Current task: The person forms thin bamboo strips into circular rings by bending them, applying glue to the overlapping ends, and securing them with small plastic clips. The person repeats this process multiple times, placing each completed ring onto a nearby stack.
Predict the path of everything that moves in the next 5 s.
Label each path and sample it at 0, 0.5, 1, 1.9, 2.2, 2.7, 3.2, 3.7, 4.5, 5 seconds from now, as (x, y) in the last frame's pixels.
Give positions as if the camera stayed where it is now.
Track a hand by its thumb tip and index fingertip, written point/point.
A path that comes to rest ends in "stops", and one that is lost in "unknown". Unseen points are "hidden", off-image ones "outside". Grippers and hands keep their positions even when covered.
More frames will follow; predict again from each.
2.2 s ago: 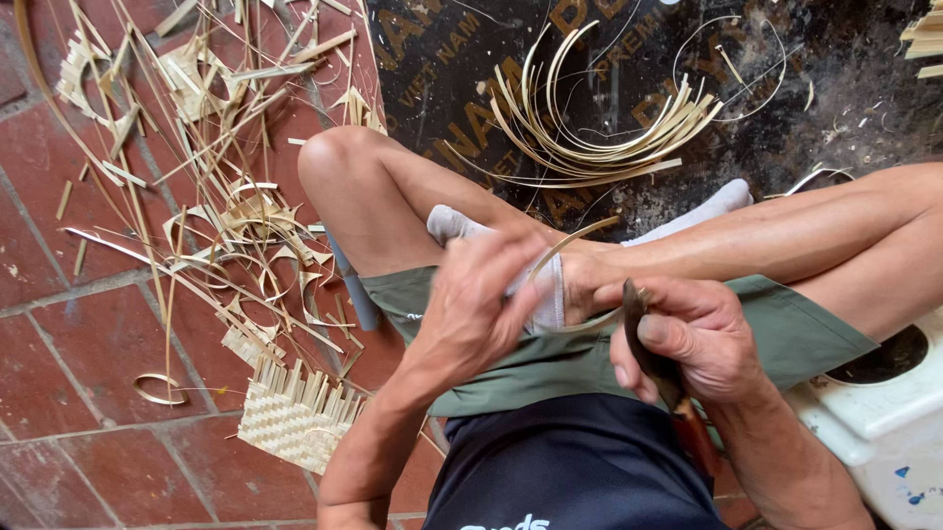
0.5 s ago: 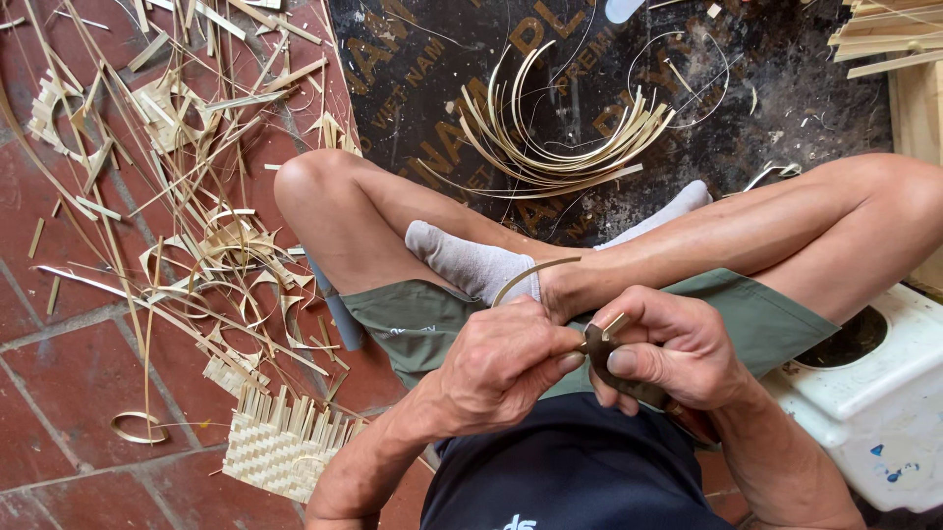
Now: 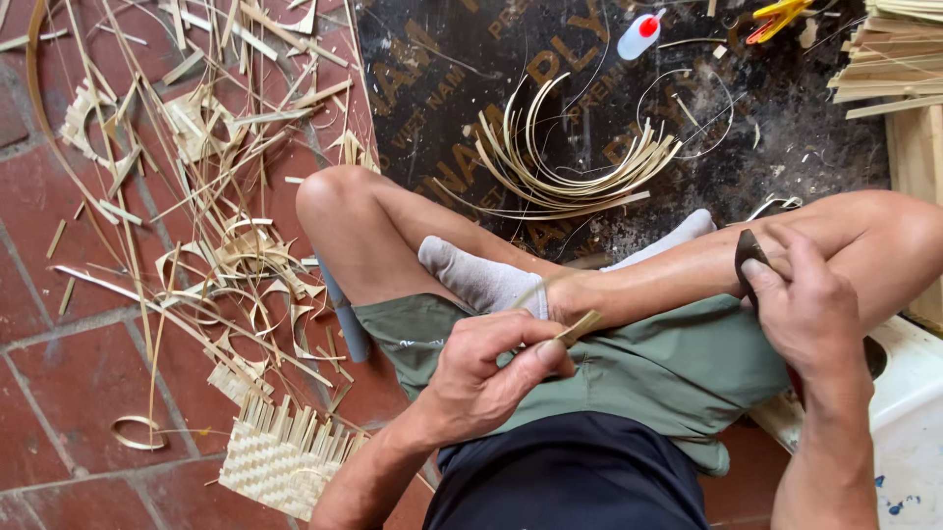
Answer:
thin bamboo strip ring: (567, 327) (599, 303) (516, 303) (492, 312) (489, 315) (495, 313) (495, 313) (509, 309) (491, 297) (498, 273)
left hand: (556, 347)/(564, 348) (594, 326)/(601, 302) (423, 261)/(440, 242) (483, 326)/(483, 318) (486, 325)/(487, 320) (487, 328)/(490, 324) (486, 326)/(489, 328) (491, 332)/(496, 334) (494, 349)/(484, 333) (507, 321)/(492, 294)
right hand: (747, 260)/(762, 227) (596, 321)/(586, 307) (608, 252)/(594, 251) (504, 314)/(506, 302) (500, 315)/(499, 301) (510, 306)/(496, 284) (507, 307)/(492, 282) (517, 335)/(531, 290) (508, 334)/(514, 304) (513, 310)/(512, 265)

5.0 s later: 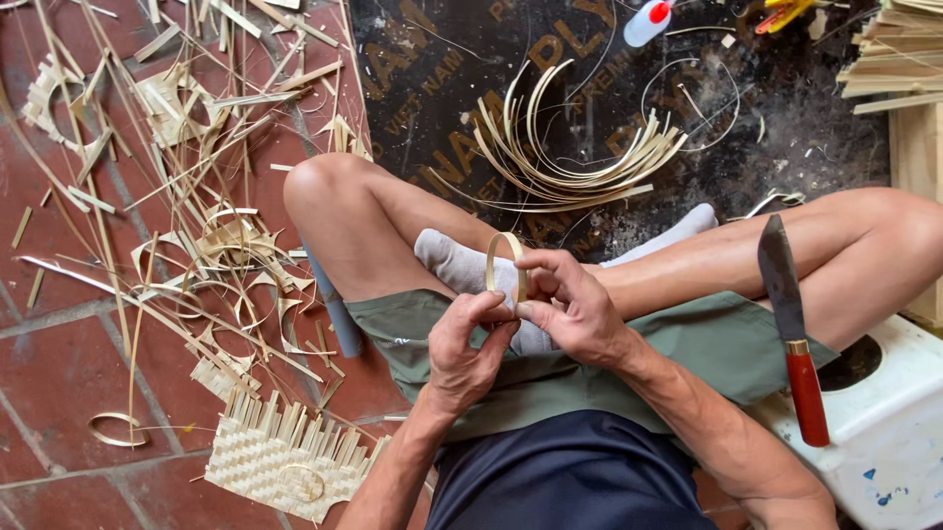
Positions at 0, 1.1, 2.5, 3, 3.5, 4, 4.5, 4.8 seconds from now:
thin bamboo strip ring: (505, 272) (488, 273) (456, 262) (459, 265) (459, 264) (459, 263) (457, 262) (446, 264)
glue bottle with red cap: (647, 24) (647, 24) (550, 277) (550, 281) (551, 278) (555, 275) (561, 270) (577, 230)
left hand: (515, 323)/(501, 296) (500, 321)/(498, 302) (479, 304)/(475, 279) (480, 305)/(478, 282) (480, 305)/(478, 279) (481, 304)/(477, 278) (477, 303)/(473, 277) (458, 296)/(455, 272)
right hand: (521, 311)/(519, 264) (621, 137)/(628, 107) (537, 299)/(524, 259) (539, 303)/(515, 268) (540, 300)/(513, 267) (541, 299)/(519, 263) (541, 299)/(526, 258) (540, 263)/(542, 215)

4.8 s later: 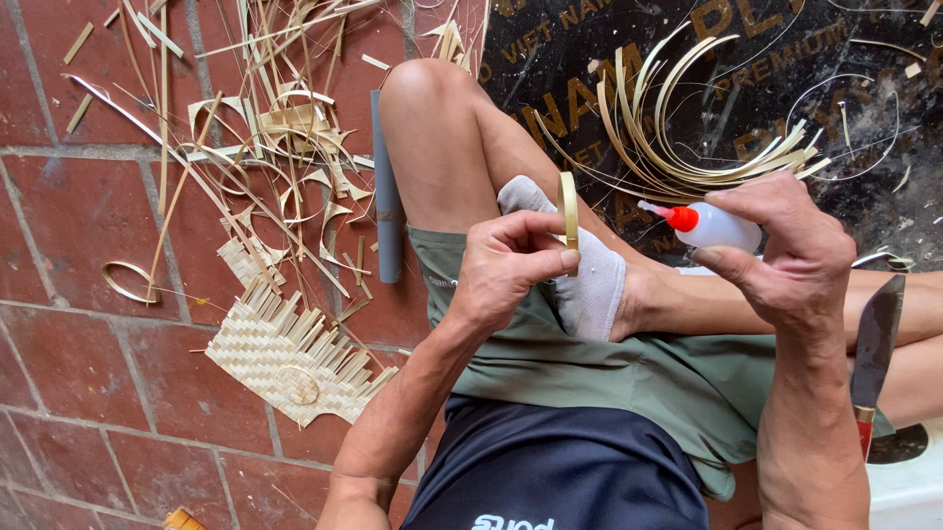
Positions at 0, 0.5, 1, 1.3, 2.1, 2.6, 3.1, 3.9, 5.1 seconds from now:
thin bamboo strip ring: (569, 218) (580, 198) (644, 192) (631, 196) (697, 218) (781, 210) (866, 244) (818, 250) (776, 320)
glue bottle with red cap: (713, 225) (787, 100) outside outside stops
teal plastic clip: hidden hidden outside outside outside outside outside (906, 298) (871, 259)
left hand: (572, 256)/(574, 230) (584, 246)/(586, 216) (640, 234)/(641, 208) (621, 234)/(619, 203) (686, 251)/(685, 219) (763, 253)/(765, 219) (842, 313)/(860, 272) (819, 312)/(815, 250) (784, 308)/(840, 273)
right hand: (693, 249)/(719, 196) (777, 118)/(814, 75) (839, 11)/outside outside outside outside outside outside/(879, 252) (785, 309)/(769, 297)

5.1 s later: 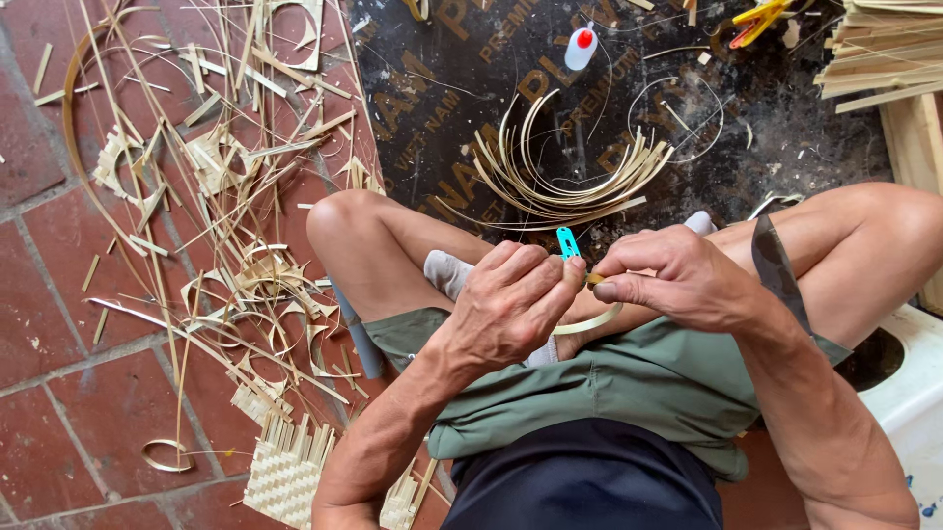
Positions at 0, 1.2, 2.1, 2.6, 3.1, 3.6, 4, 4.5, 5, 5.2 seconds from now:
thin bamboo strip ring: (584, 302) (543, 291) (542, 277) (547, 282) (544, 286) (537, 274) (511, 219) outside outside outside
teal plastic clip: (567, 244) (523, 220) (507, 224) (508, 228) (517, 225) (538, 236) (510, 202) outside outside outside
left hand: (568, 293)/(579, 256) (515, 249)/(520, 227) (493, 257)/(484, 241) (500, 257)/(489, 239) (510, 261)/(510, 240) (500, 240)/(505, 230) (478, 207)/(486, 202) (394, 131)/(397, 117) (414, 127)/(425, 118) (409, 125)/(424, 126)
right hand: (601, 290)/(594, 284) (551, 257)/(559, 257) (576, 246)/(563, 227) (547, 257)/(542, 224) (542, 264)/(532, 247) (518, 259)/(519, 234) (507, 220)/(500, 196) outside outside outside/(430, 2)

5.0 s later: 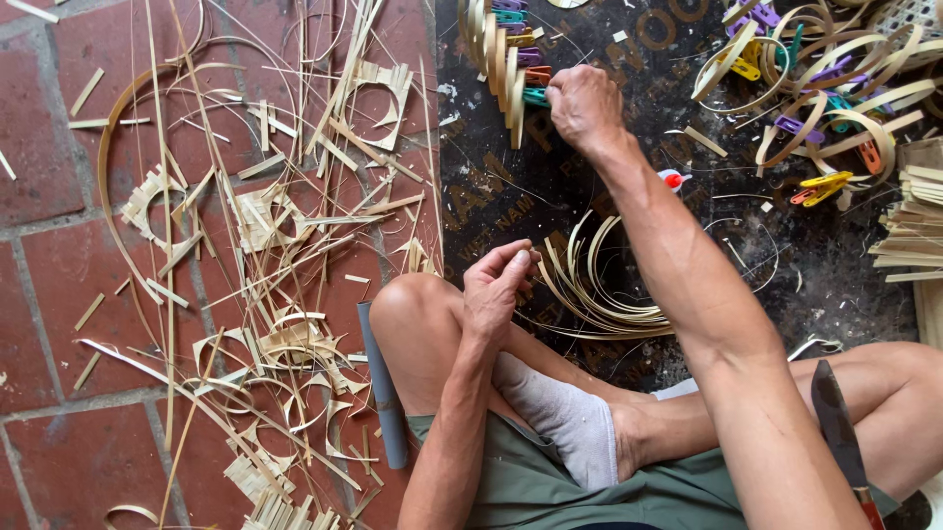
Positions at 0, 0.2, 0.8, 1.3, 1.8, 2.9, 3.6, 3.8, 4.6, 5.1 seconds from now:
thin bamboo strip ring: hidden hidden hidden hidden (644, 396) (586, 472) (590, 467) (592, 467) (617, 455) (604, 442)
left hand: (522, 254)/(529, 243) (518, 251)/(529, 252) (545, 290)/(547, 297) (543, 296)/(548, 300) (527, 345)/(542, 337) (569, 483)/(570, 470) (573, 481)/(574, 469) (576, 482)/(575, 470) (624, 497)/(617, 488) (613, 482)/(609, 474)
right hand: (546, 78)/(543, 90) (563, 136)/(563, 148) (652, 323)/(657, 329) (659, 360)/(667, 363) (744, 412)/(753, 399) (599, 490)/(597, 470) (606, 484)/(607, 469) (607, 481)/(608, 464) (636, 476)/(650, 452) (619, 458)/(628, 432)

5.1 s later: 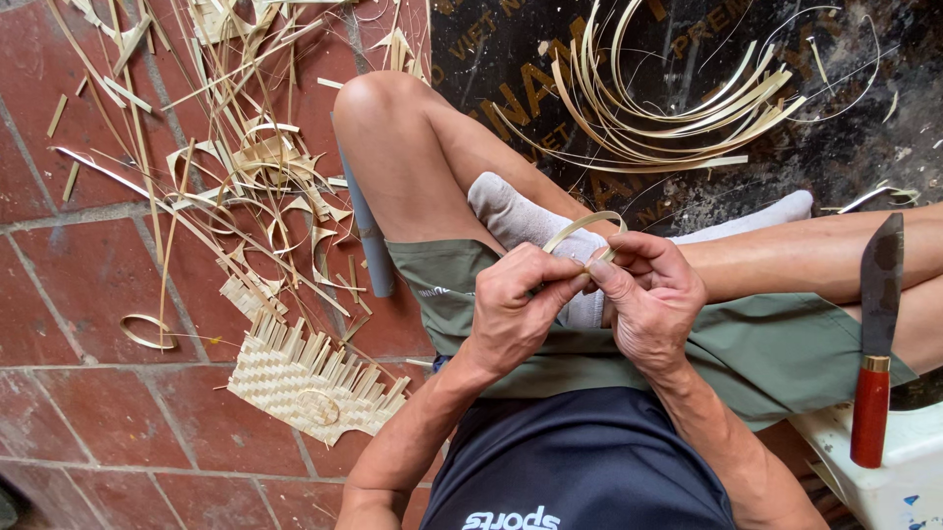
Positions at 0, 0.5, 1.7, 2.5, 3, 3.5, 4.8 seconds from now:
thin bamboo strip ring: (585, 243) (579, 225) (572, 227) (579, 232) (577, 237) (566, 228) (524, 217)
left hand: (586, 281)/(582, 270) (563, 282)/(556, 246) (562, 287)/(558, 264) (565, 284)/(559, 252) (569, 278)/(563, 249) (556, 262)/(554, 236) (517, 244)/(520, 216)
right hand: (602, 268)/(619, 241) (598, 252)/(615, 233) (576, 278)/(587, 262) (588, 273)/(600, 207) outside outside outside

